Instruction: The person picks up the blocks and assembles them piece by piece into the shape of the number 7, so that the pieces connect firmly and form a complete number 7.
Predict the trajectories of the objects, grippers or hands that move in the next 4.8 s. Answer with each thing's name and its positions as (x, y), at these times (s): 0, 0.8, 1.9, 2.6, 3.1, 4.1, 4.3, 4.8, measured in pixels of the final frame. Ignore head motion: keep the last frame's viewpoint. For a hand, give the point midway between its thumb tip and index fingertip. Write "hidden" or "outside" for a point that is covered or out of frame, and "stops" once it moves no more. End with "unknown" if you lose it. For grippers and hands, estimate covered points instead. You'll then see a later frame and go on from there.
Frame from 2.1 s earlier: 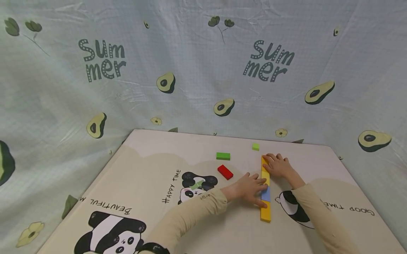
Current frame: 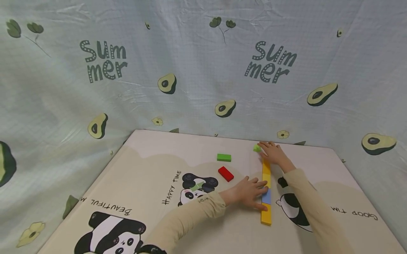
small light green block: (257, 148) (257, 149) (258, 151) (263, 152) stops
right hand: (256, 149) (253, 152) (254, 152) (260, 152) stops

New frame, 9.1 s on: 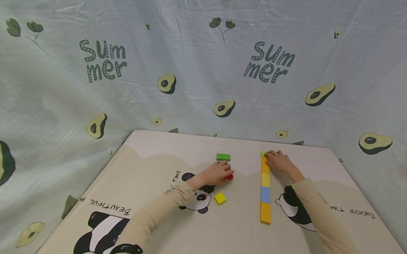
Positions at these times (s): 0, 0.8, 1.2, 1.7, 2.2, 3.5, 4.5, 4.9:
red rectangular block: (226, 174) (226, 174) (226, 174) (226, 174) (226, 174) (226, 174) (240, 168) (245, 166)
left hand: (228, 177) (224, 175) (224, 175) (224, 175) (224, 174) (224, 173) (237, 168) (243, 166)

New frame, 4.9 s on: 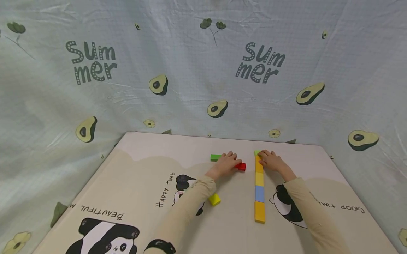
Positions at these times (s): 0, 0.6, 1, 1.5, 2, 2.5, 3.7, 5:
red rectangular block: (239, 166) (242, 166) (242, 166) (242, 166) (244, 162) hidden (246, 157) (249, 155)

